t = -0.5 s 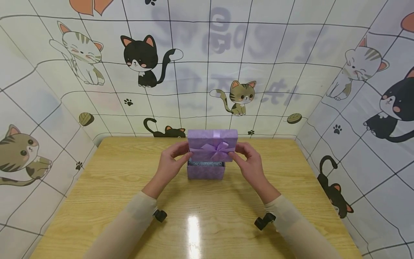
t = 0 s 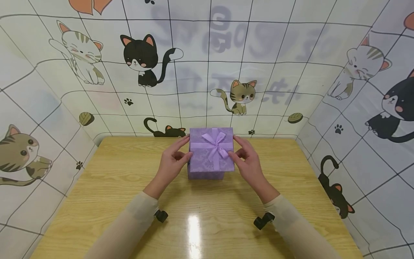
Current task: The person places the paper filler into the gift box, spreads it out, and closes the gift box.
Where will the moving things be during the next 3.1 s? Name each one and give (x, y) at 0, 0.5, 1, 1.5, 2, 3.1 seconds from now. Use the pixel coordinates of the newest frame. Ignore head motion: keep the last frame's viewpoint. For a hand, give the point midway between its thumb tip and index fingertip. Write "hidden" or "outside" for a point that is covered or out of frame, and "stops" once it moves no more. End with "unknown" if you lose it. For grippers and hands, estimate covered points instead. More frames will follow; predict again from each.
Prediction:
left hand: (193, 146) (195, 150) (197, 153) (196, 149) (197, 151) (197, 157)
right hand: (234, 145) (230, 150) (227, 153) (224, 149) (223, 150) (222, 156)

